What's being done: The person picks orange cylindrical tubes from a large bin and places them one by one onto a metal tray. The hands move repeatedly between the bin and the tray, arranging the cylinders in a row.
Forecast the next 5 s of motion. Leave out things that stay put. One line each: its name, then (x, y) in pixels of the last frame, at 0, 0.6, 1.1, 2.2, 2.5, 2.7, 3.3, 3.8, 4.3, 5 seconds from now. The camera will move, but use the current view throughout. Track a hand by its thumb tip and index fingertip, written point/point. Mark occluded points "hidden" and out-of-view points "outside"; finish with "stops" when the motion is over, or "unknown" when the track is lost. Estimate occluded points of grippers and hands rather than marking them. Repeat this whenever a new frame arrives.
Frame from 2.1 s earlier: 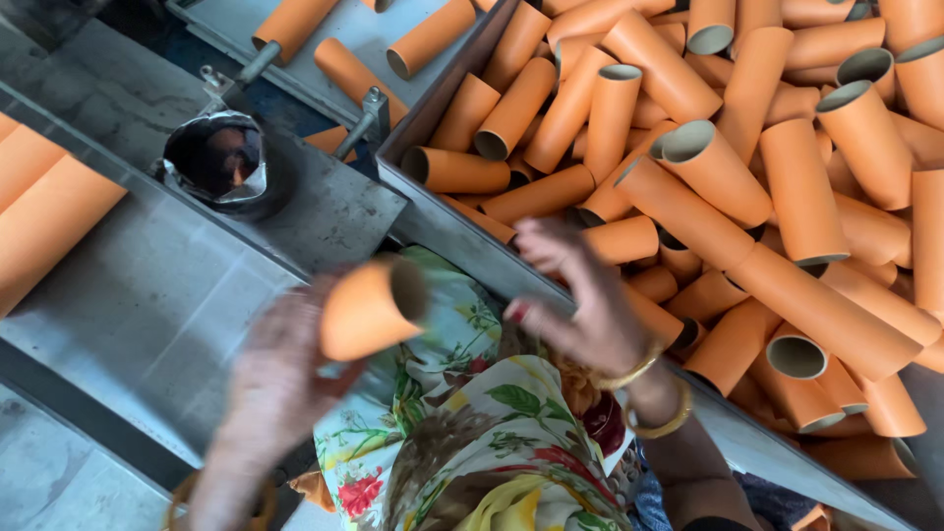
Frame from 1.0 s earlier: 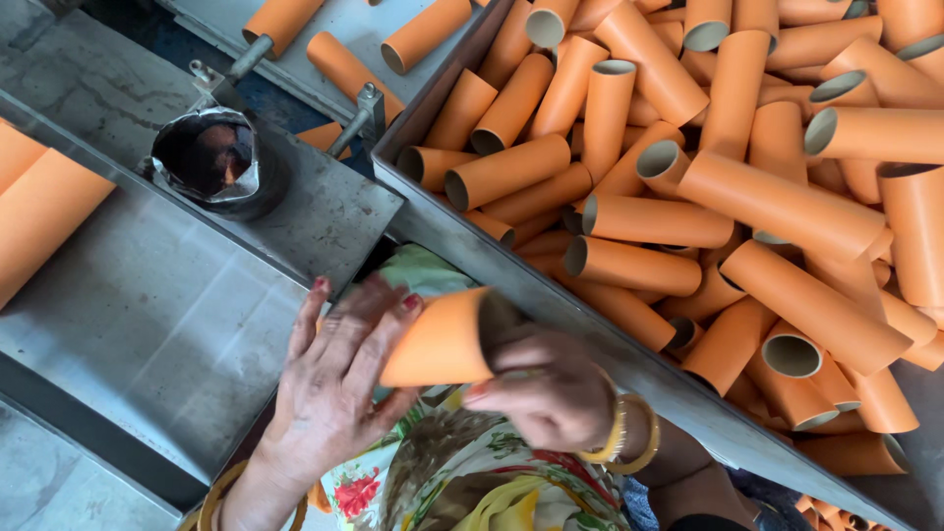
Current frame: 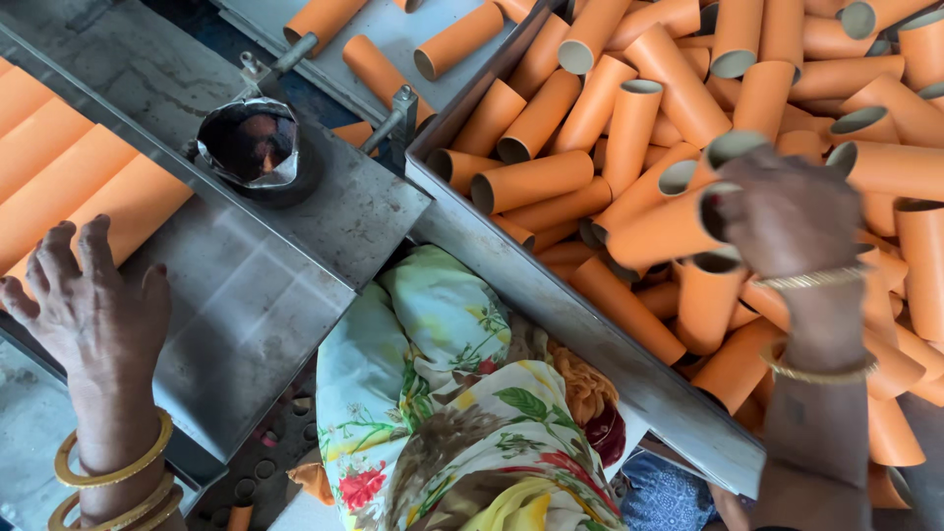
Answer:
orange cardboard tube: (118, 221) outside outside outside outside outside outside hidden hidden hidden
pair of orange cardboard tubes: (679, 218) (247, 302) (141, 275) (28, 248) (31, 262) (31, 262) (31, 262) (31, 262) (31, 262) hidden
pair of orange cardboard tubes: hidden hidden hidden (616, 133) (354, 268) (254, 334) (185, 284) (144, 258) outside outside
orange cardboard tube: hidden (711, 217) (711, 217) (711, 217) (711, 217) (711, 217) (712, 222) (740, 189) (420, 333) (162, 253)
left hand: (153, 284)/(101, 246) (201, 330)/(117, 266) (207, 315)/(137, 241) (184, 293)/(113, 241) (179, 326)/(115, 272) (272, 384)/(186, 279) (217, 349)/(140, 254) (187, 319)/(89, 257) (380, 380)/(367, 294) (166, 306)/(97, 256)
right hand: (738, 198)/(728, 185) (331, 246)/(327, 224) (370, 198)/(346, 173) (692, 141)/(689, 133) (451, 246)/(443, 207) (299, 276)/(292, 265) (600, 195)/(603, 153) (743, 217)/(773, 205) (502, 339)/(495, 289) (591, 273)/(591, 258)

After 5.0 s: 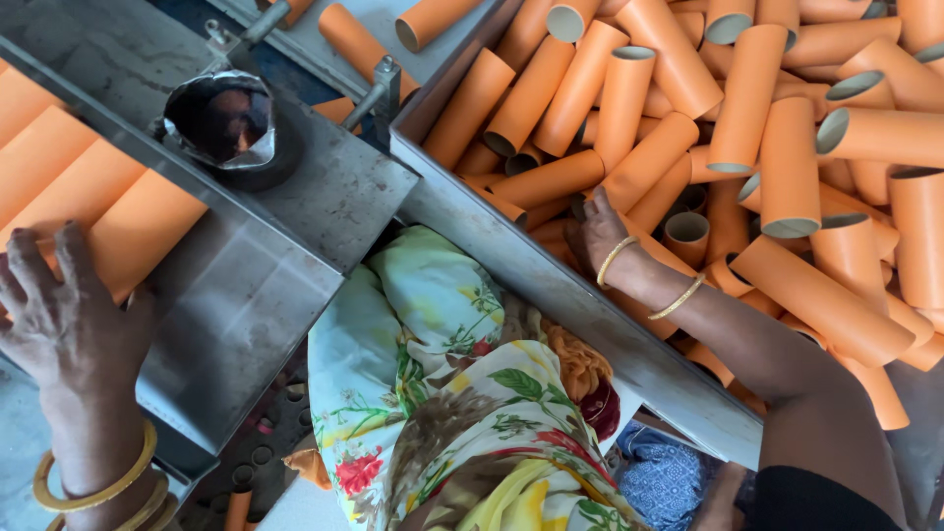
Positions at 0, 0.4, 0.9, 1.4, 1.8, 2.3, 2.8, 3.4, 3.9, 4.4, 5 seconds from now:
orange cardboard tube: (136, 239) (124, 239) (81, 262) outside stops
pair of orange cardboard tubes: (637, 273) (649, 275) (632, 179) (192, 315) (154, 285) (108, 292) outside stops
orange cardboard tube: (469, 108) (469, 108) (469, 108) (469, 108) (469, 108) (480, 119) (505, 106) (156, 276) (135, 274) (113, 263) outside
orange cardboard tube: hidden hidden hidden hidden hidden hidden hidden hidden hidden (507, 163) (363, 366)
orange cardboard tube: hidden hidden hidden hidden hidden hidden hidden hidden hidden (591, 247) (518, 394)
left hand: (148, 295)/(69, 245) (142, 291)/(67, 251) (147, 281)/(58, 242) (278, 357)/(145, 245) (223, 328)/(127, 248) (217, 319)/(102, 254) (265, 324)/(163, 245) (199, 315)/(109, 240) (177, 306)/(99, 240) (185, 294)/(115, 244) (319, 339)/(286, 262)
right hand: (583, 249)/(583, 234) (633, 258)/(626, 254) (729, 202)/(743, 194) (244, 269)/(234, 258) (313, 223)/(299, 188) (489, 111)/(506, 61) (536, 141)/(541, 132) (512, 177)/(530, 95) (491, 199)/(476, 179) (581, 163)/(566, 140) (525, 323)/(503, 321)

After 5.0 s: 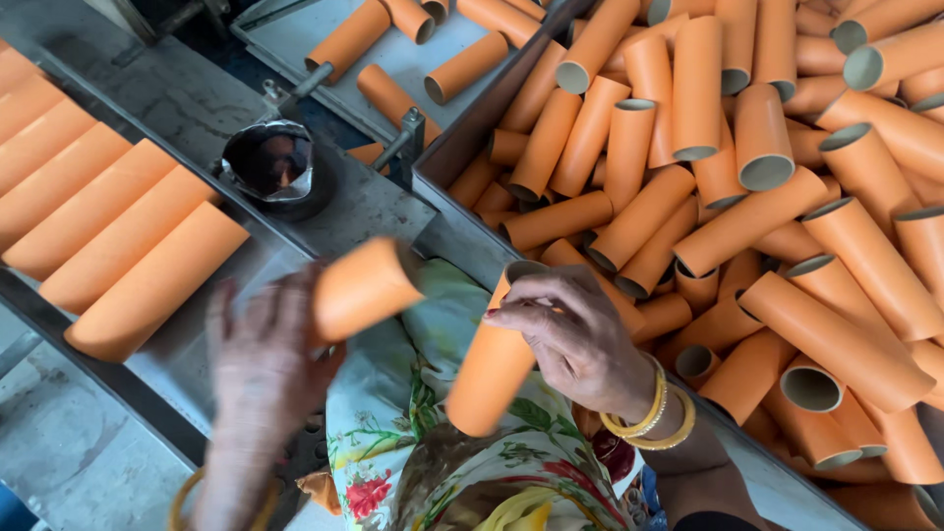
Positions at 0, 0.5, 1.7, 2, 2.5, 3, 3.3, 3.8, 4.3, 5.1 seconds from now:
orange cardboard tube: (361, 291) (183, 265) (170, 242) (135, 208) (135, 208) (135, 208) (135, 208) (135, 208) hidden hidden
orange cardboard tube: (494, 354) (459, 332) (218, 277) (174, 278) (158, 260) (158, 260) (144, 250) (158, 187) stops
orange cardboard tube: hidden hidden hidden (601, 229) (407, 282) (204, 271) (207, 269) (122, 211) stops
orange cardboard tube: hidden hidden hidden hidden (567, 199) (579, 204) (571, 185) (444, 281) (197, 279) (178, 219)
orange cardboard tube: hidden hidden hidden hidden (675, 121) (675, 121) (675, 121) (675, 121) (661, 140) (460, 229)
left hand: (339, 340)/(316, 266) (243, 327)/(179, 268) (231, 320)/(172, 255) (272, 315)/(216, 246) (397, 341)/(374, 257) (218, 318)/(165, 266) (231, 309)/(165, 250) (405, 324)/(380, 250) (198, 334)/(138, 285) (416, 334)/(370, 239)
right hand: (519, 322)/(497, 315) (482, 349)/(461, 350) (564, 269)/(566, 268) (619, 235)/(627, 231) (465, 341)/(466, 308) (586, 252)/(547, 230) (580, 238)/(559, 203) (513, 265)/(477, 245) (670, 101)/(698, 54) (501, 265)/(480, 260)

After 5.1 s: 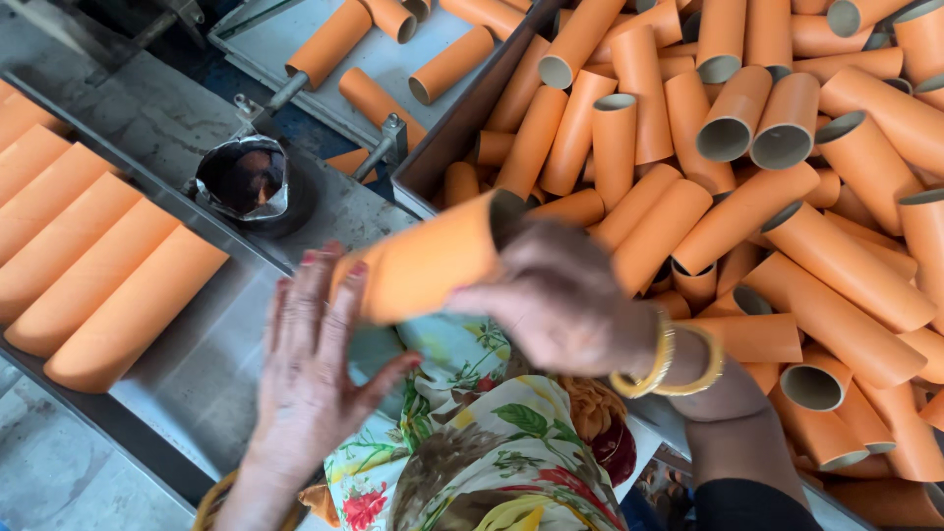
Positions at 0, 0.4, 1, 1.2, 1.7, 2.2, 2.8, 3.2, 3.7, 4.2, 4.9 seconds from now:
orange cardboard tube: (428, 265) (219, 303) (176, 307) (146, 305) (61, 282) (61, 282) (61, 282) (61, 282) (61, 282) (61, 282) hidden
orange cardboard tube: (614, 148) (601, 146) (588, 145) (629, 133) (435, 365) (189, 322) (90, 312) stops
orange cardboard tube: hidden hidden hidden (643, 179) (583, 217) (478, 284) (405, 366) (187, 323) (196, 318) (63, 337) (63, 337)
orange cardboard tube: hidden hidden hidden hidden (629, 235) (629, 235) (629, 235) (629, 235) (597, 238) (396, 286) (172, 330)
orange cardboard tube: hidden hidden hidden hidden (629, 281) (629, 281) (629, 281) (629, 281) (602, 289) hidden (300, 375)
left hand: (404, 357)/(347, 267) (248, 351)/(168, 286) (202, 359)/(136, 318) (229, 349)/(165, 300) (431, 395)/(392, 298) (203, 358)/(141, 315) (437, 394)/(400, 300) (227, 356)/(149, 290) (214, 353)/(157, 294) (386, 377)/(320, 290) (211, 344)/(151, 291)
right hand: (482, 291)/(456, 291) (537, 116)/(560, 60) (596, 149)/(611, 111) (641, 128)/(666, 105) (470, 402)/(486, 379) (473, 278)/(480, 254) (413, 386)/(403, 336) (633, 204)/(667, 168) (623, 228)/(619, 187) (567, 269)/(582, 245) (516, 248)/(505, 245)

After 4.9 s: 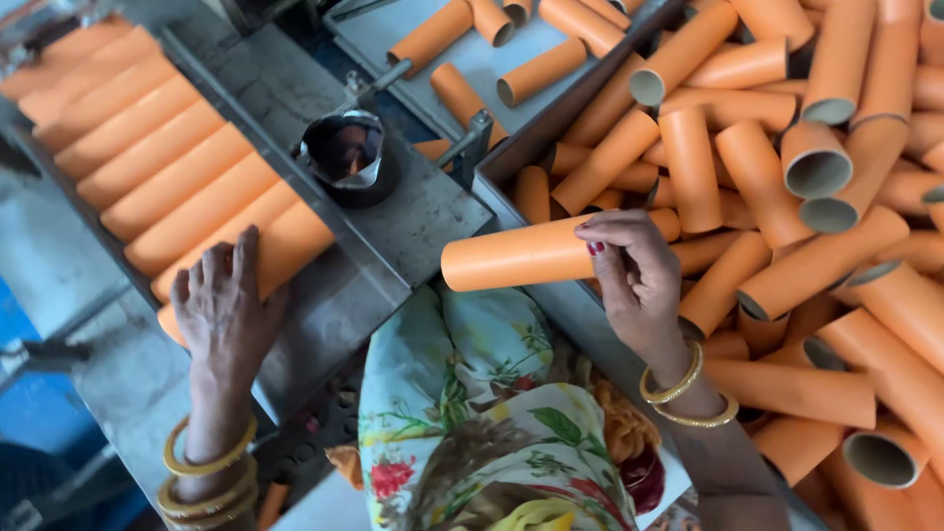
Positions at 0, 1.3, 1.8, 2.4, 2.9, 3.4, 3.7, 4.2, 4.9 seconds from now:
orange cardboard tube: (265, 263) (219, 167) (219, 167) (219, 167) (219, 167) (219, 167) (219, 167) (219, 167) hidden
orange cardboard tube: (524, 254) (484, 239) (396, 210) (255, 226) (180, 191) stops
orange cardboard tube: hidden hidden (599, 240) (618, 194) (504, 265) (270, 246) (259, 233) (187, 215) (187, 215)
orange cardboard tube: hidden hidden hidden hidden (671, 170) (639, 204) (638, 193) (573, 161) (282, 223)
left hand: (286, 286)/(249, 227) (457, 315)/(431, 229) (385, 269)/(352, 192) (250, 271)/(213, 222) (464, 339)/(439, 238) (287, 285)/(246, 212) (269, 275)/(234, 217) (430, 301)/(397, 218) (285, 275)/(234, 211)
right hand: (596, 244)/(587, 237) (530, 228)/(519, 211) (604, 200)/(597, 171) (608, 217)/(619, 170) (514, 322)/(526, 217) (619, 156)/(645, 105) (629, 170)/(633, 135) (591, 214)/(586, 205) (557, 198)/(547, 167)

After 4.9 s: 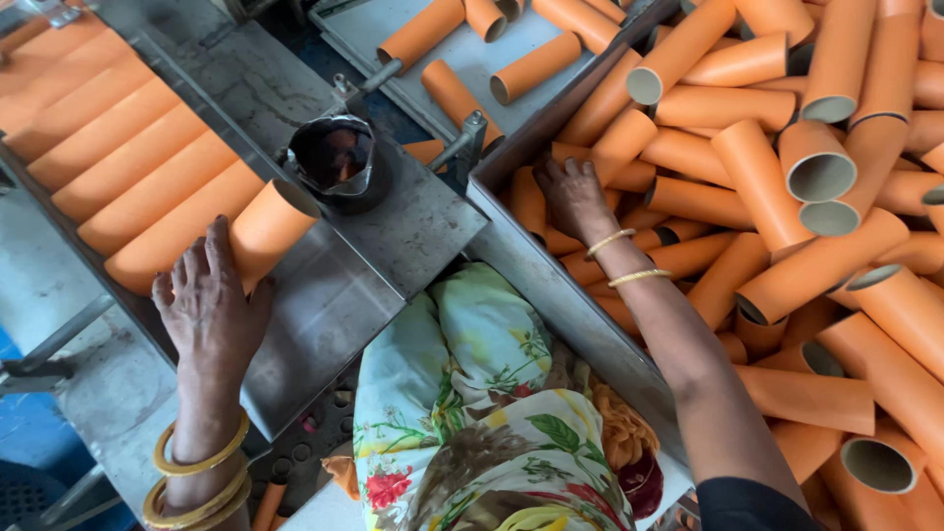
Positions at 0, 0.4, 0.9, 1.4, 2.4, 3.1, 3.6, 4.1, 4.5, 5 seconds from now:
orange cardboard tube: (265, 233) (249, 252) (232, 259) (166, 234) (166, 234) (166, 234) (166, 234) hidden hidden hidden
orange cardboard tube: hidden (646, 155) (646, 185) (456, 400) (181, 219) stops
orange cardboard tube: hidden hidden (670, 225) (559, 493) (488, 442) (231, 246) (221, 260) stops
orange cardboard tube: hidden hidden hidden (682, 248) (682, 248) (669, 230) (620, 248) (309, 261) (232, 240) (220, 262)
orange cardboard tube: hidden hidden hidden (819, 195) (819, 195) (819, 195) (819, 195) (819, 195) (805, 175) (653, 227)
left hand: (271, 285)/(216, 219) (258, 283)/(215, 230) (286, 274)/(241, 221) (458, 373)/(482, 296) (445, 423)/(472, 325) (247, 279)/(197, 235) (407, 342)/(378, 263) (325, 304)/(281, 224) (242, 283)/(203, 237) (399, 329)/(368, 245)
right hand: (552, 200)/(541, 168) (569, 179)/(573, 162) (713, 205)/(686, 179) (611, 382)/(580, 371) (526, 375)/(506, 365) (708, 245)/(735, 210) (652, 284)/(630, 293) (643, 235)/(639, 205) (753, 224)/(761, 199) (747, 235)/(745, 221)

